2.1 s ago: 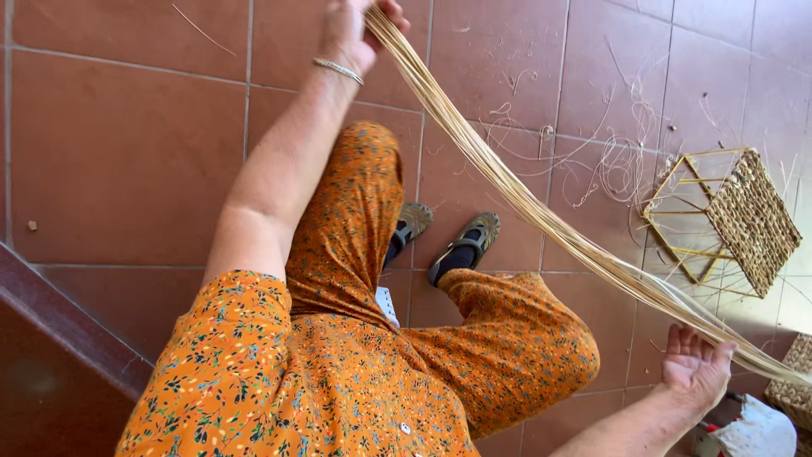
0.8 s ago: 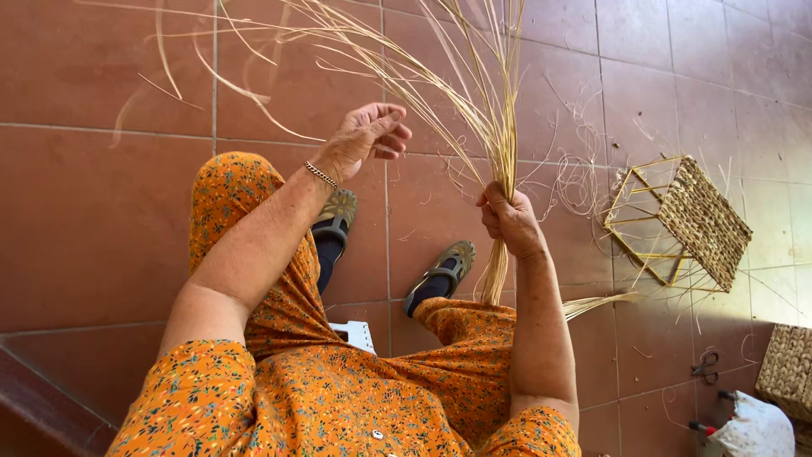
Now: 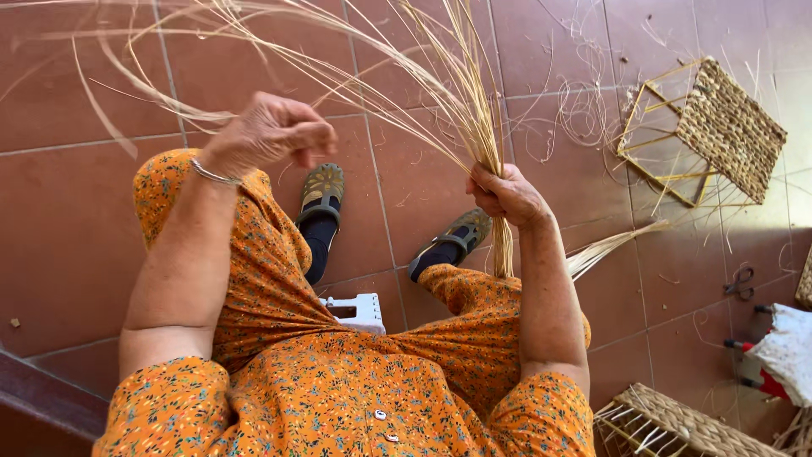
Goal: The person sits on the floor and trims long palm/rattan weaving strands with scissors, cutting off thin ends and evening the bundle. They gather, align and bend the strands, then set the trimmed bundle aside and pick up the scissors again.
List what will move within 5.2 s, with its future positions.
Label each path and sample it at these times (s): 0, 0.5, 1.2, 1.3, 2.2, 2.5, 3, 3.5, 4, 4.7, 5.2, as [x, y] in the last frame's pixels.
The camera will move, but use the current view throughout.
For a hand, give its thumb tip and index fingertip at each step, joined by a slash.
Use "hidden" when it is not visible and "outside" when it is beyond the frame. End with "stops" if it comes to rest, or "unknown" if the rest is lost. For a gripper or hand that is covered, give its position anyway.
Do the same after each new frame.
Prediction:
bundle of long pale rattan strands: [502, 248] [491, 248] [490, 245] [489, 245] [424, 174] [452, 168] [438, 166] [412, 171] [396, 190] [385, 254] [398, 268]
left hand: [324, 117]/[330, 129] [374, 107]/[377, 110] [350, 112]/[345, 125] [320, 85]/[315, 102] [387, 95]/[370, 94] [320, 53]/[323, 68] [446, 178]/[436, 137] [282, 41]/[280, 36] outside/[251, 7] [295, 72]/[306, 92] [313, 157]/[320, 173]
right hand: [477, 169]/[476, 190] [448, 174]/[450, 198] [454, 166]/[452, 190] [456, 165]/[453, 189] [421, 174]/[426, 179] [437, 163]/[437, 177] [428, 169]/[439, 163] [415, 174]/[429, 173] [406, 200]/[422, 200] [417, 183]/[411, 141] [539, 74]/[527, 66]

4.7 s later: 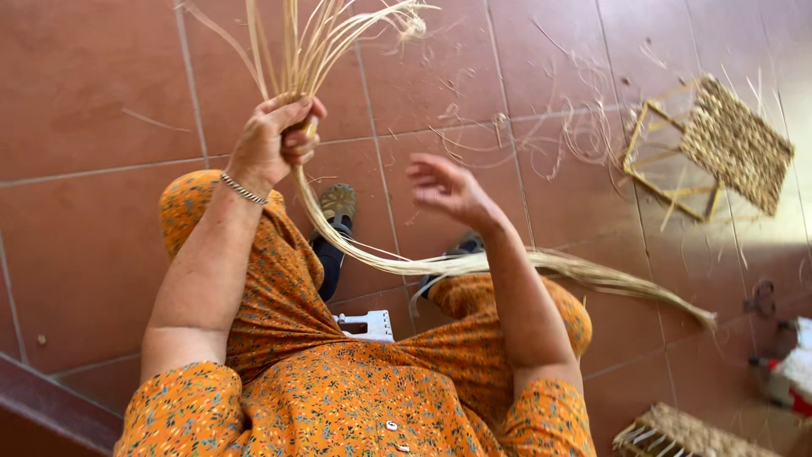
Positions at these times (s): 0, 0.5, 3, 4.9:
bundle of long pale rattan strands: [387, 264] [400, 278] [352, 272] hidden
large black iron scissors: hidden hidden [482, 448] [697, 408]
left hand: [303, 97]/[313, 114] [320, 174]/[326, 189] [342, 152]/[325, 160] unknown
right hand: [417, 197]/[412, 158] [530, 93]/[518, 86] [482, 428]/[493, 447] [712, 442]/[672, 379]

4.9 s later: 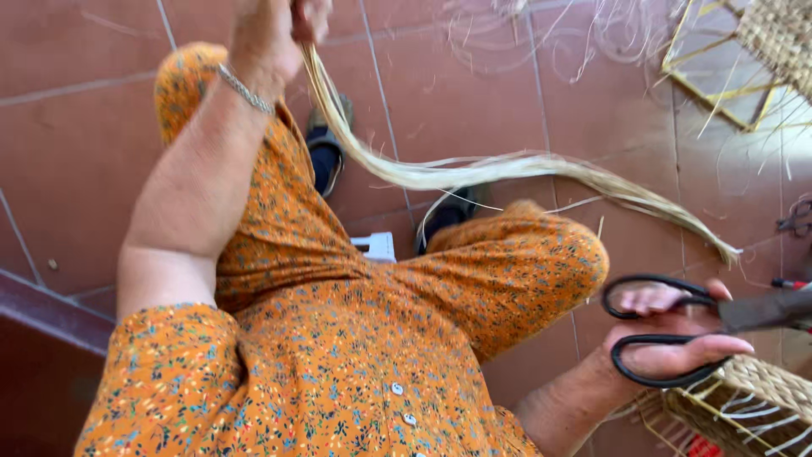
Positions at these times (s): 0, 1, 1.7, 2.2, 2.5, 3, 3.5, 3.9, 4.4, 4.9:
large black iron scissors: [717, 317] [458, 126] [466, 127] [517, 120] [447, 153] [450, 139] [449, 137] [450, 152] [453, 141] [473, 138]
right hand: [730, 350]/[693, 289] [500, 154]/[425, 114] [502, 144]/[428, 125] [558, 132]/[483, 106] [484, 173]/[417, 146] [497, 160]/[414, 132] [490, 153]/[414, 134] [491, 168]/[416, 142] [497, 157]/[417, 137] [503, 149]/[434, 135]

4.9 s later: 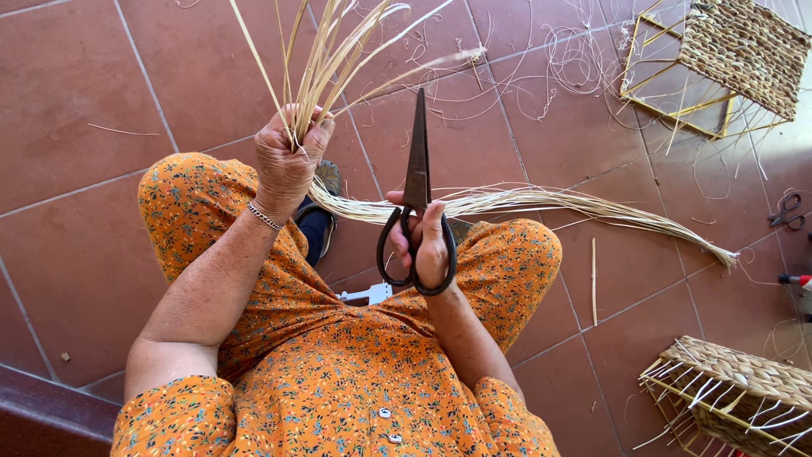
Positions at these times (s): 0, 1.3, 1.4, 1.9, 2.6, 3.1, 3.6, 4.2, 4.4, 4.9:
bundle of long pale rattan strands: [368, 213] [369, 218] [371, 220] [375, 222] [380, 226] [362, 225] [359, 217] [367, 229] [367, 231] [364, 224]
large black iron scissors: [417, 197] [432, 196] [439, 194] [440, 162] [486, 159] [401, 183] [402, 172] [470, 163] [430, 170] [394, 176]
left hand: [328, 123]/[326, 123] [325, 124]/[324, 123] [323, 121]/[323, 122] [321, 121]/[320, 121] [316, 118]/[316, 118] [330, 126]/[331, 122] [343, 130]/[346, 126] [316, 104]/[341, 111] [324, 107]/[344, 118] [339, 115]/[352, 115]
right hand: [441, 205]/[387, 197] [456, 201]/[402, 195] [462, 198]/[411, 188] [420, 184]/[451, 153] [505, 190]/[478, 147] [440, 204]/[380, 180] [442, 183]/[375, 177] [486, 190]/[439, 153] [451, 208]/[414, 160] [384, 214]/[395, 158]

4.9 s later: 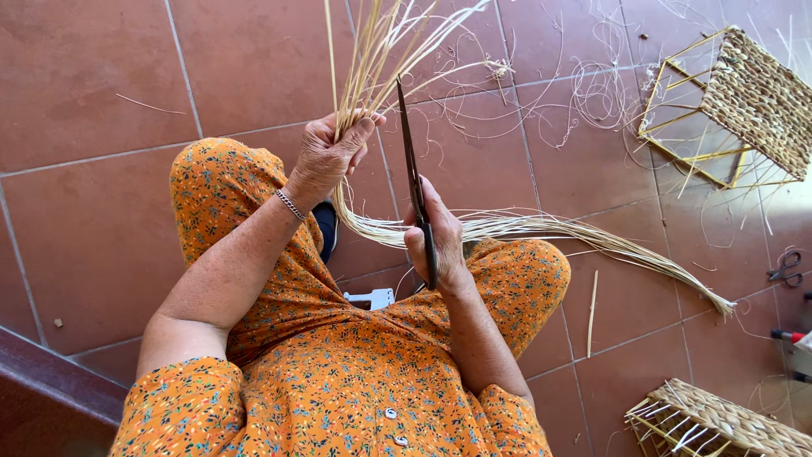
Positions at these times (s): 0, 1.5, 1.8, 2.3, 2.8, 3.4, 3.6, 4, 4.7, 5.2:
bundle of long pale rattan strands: [381, 231] [376, 232] [375, 233] [377, 234] [380, 231] [380, 227] [381, 228] [383, 234] [391, 231] [391, 245]
large black iron scissors: [417, 188] [429, 178] [417, 182] [422, 178] [438, 173] [451, 178] [453, 179] [471, 175] [465, 175] [536, 191]
left hand: [370, 122]/[382, 124] [378, 121]/[387, 114] [374, 114]/[384, 108] [380, 123]/[389, 117] [381, 125]/[389, 117] [386, 136]/[388, 125] [385, 138]/[388, 126] [380, 140]/[391, 139] [384, 159]/[392, 162] [370, 137]/[385, 154]
right hand: [405, 225]/[419, 170] [410, 207]/[430, 167] [396, 207]/[429, 163] [406, 205]/[427, 168] [458, 208]/[423, 163] [501, 202]/[422, 172] [495, 205]/[425, 175] [513, 207]/[448, 161] [504, 211]/[452, 165] [550, 234]/[517, 171]

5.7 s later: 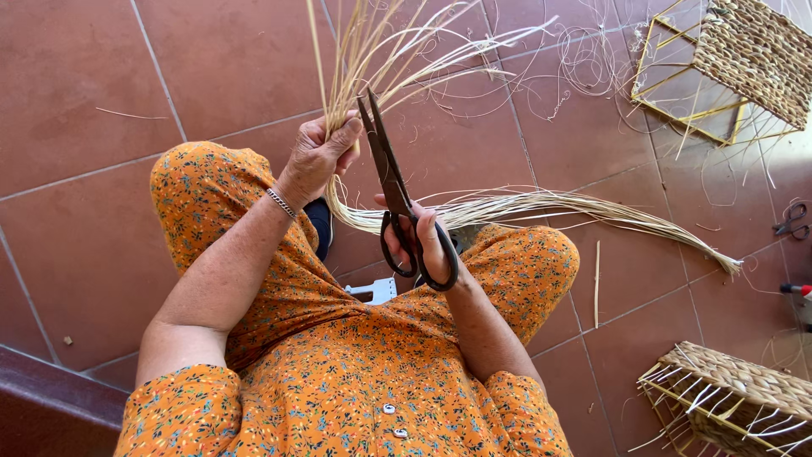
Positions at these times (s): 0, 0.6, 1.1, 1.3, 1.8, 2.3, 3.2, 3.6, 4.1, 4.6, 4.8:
bundle of long pale rattan strands: [365, 221] [366, 216] [367, 226] [366, 226] [363, 216] [367, 222] [370, 230] [371, 231] [381, 230] [394, 223] [390, 224]
large black iron scissors: [397, 197] [408, 190] [412, 188] [415, 191] [411, 193] [393, 193] [424, 178] [429, 178] [408, 165] [460, 184] [436, 205]
left hand: [356, 123]/[365, 130] [368, 135]/[379, 126] [345, 112]/[365, 109] [346, 113]/[356, 104] [334, 106]/[331, 98] [356, 127]/[351, 117] [311, 96]/[350, 96] [299, 90]/[340, 95] [293, 69]/[329, 76] [267, 62]/[295, 81] [265, 64]/[292, 83]
right hand: [434, 216]/[379, 195] [446, 200]/[383, 195] [438, 216]/[392, 186] [441, 212]/[395, 188] [429, 218]/[398, 185] [393, 215]/[389, 192] [432, 203]/[420, 167] [388, 219]/[414, 174] [370, 218]/[395, 166] [457, 222]/[453, 175] [429, 253]/[442, 190]

